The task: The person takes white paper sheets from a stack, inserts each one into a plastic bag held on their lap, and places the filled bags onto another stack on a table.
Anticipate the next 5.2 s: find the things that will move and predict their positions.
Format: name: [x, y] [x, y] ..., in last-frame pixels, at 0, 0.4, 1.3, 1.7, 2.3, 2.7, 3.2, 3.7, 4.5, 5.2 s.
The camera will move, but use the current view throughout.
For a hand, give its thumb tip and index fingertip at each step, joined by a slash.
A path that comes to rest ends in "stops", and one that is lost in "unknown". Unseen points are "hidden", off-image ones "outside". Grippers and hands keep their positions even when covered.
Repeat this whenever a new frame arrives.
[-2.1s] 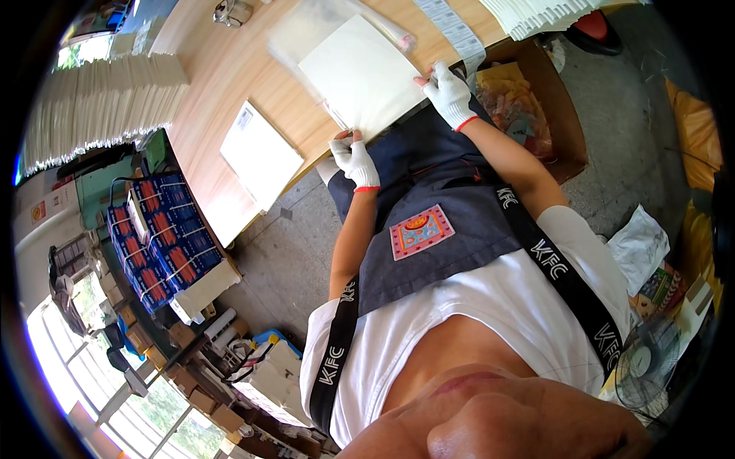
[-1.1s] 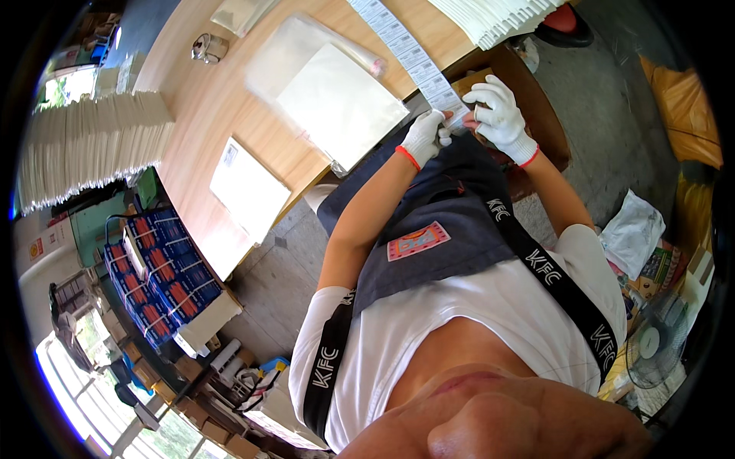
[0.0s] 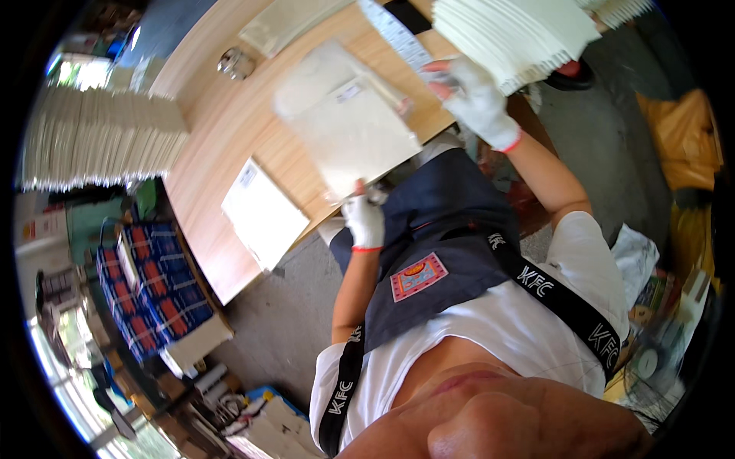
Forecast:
white paper sheet in clear plastic bag: [353, 135] [250, 191] [261, 214] stops
white paper sheet: hidden [538, 21] [453, 69] [410, 151] [395, 130] [395, 144] [395, 143] [358, 125] [358, 134] [357, 149]
clear plastic bag: [333, 86] [333, 86] [322, 108] [333, 94] [331, 97] [340, 106] [347, 111] [353, 125] [356, 135] [357, 149]
long strip of barcode labels: [397, 40] [432, 77] stops
small barcode sticker: [347, 92] [232, 150] [243, 180] stops
left hand: [356, 182]/[364, 195] [260, 238]/[268, 245] [330, 148]/[328, 139] [324, 145]/[323, 134] [315, 149]/[317, 137] [346, 161]/[323, 154] [395, 188]/[399, 184] [366, 194]/[371, 197] [354, 211]/[351, 204] [344, 206]/[347, 201]
right hand: [437, 83]/[434, 68] [587, 40]/[583, 51] [537, 75]/[523, 71] [465, 150]/[449, 138] [445, 145]/[438, 137] [441, 164]/[434, 157] [427, 176]/[423, 169] [387, 183]/[383, 182] [529, 167]/[532, 166] [440, 131]/[446, 126]

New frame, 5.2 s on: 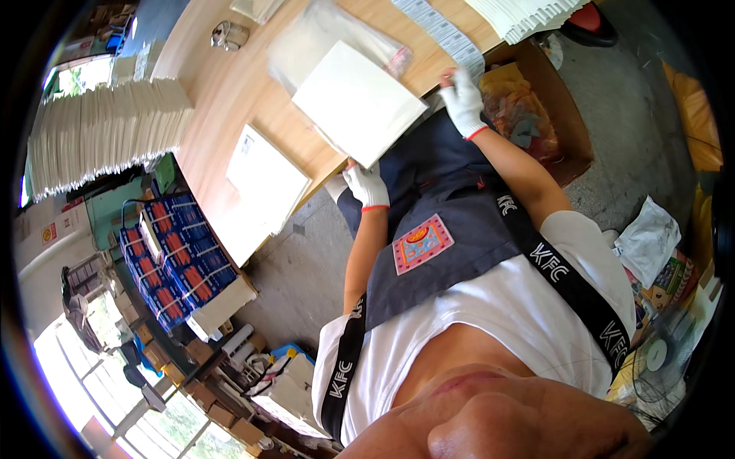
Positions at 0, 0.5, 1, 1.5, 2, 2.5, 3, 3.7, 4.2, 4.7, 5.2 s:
white paper sheet: [358, 103] [357, 103] [357, 103] [354, 100] [387, 88] [269, 150] [262, 168] [262, 173] stops
white paper sheet: hidden hidden hidden hidden hidden hidden hidden outside outside [420, 112] [409, 97]
clear plastic bag: [358, 103] [357, 103] [357, 103] [354, 100] [387, 88] [269, 150] [262, 168] [262, 173] stops
clear plastic bag: hidden hidden hidden hidden [312, 67] [312, 67] [312, 67] [312, 67] [331, 56] [326, 57] [325, 66]
long strip of barcode labels: [442, 33] [428, 35] [412, 38] [421, 10] stops
small barcode sticker: hidden hidden [432, 66] [330, 57] [377, 41] [241, 108] [240, 142] stops
left hand: [351, 161]/[353, 156] [445, 116]/[447, 111] [449, 127]/[456, 130] [363, 160]/[365, 161] [369, 148]/[372, 152] [284, 208]/[284, 204] [289, 188]/[265, 187] [286, 183]/[258, 178] [356, 103]/[352, 91] [332, 108]/[333, 96] [362, 124]/[339, 110]
right hand: [446, 80]/[453, 75] [492, 99]/[490, 89] [436, 78]/[440, 71] [338, 53]/[336, 45] [437, 72]/[455, 68] [324, 145]/[332, 137] [354, 125]/[341, 115] outside unknown

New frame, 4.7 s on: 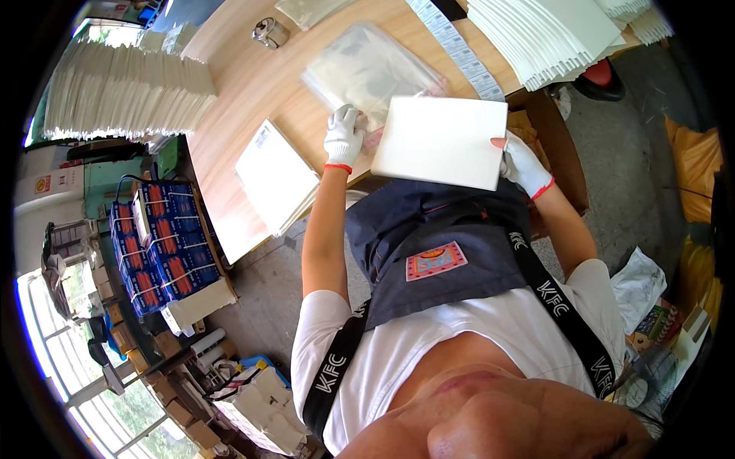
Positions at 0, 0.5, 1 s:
white paper sheet: [440, 141] [432, 127] [414, 124]
clear plastic bag: [367, 75] [368, 82] [374, 88]
left hand: [357, 124]/[360, 114] [384, 145]/[365, 127] [414, 170]/[418, 166]
right hand: [494, 137]/[484, 133] [479, 149]/[472, 143] [451, 152]/[447, 150]

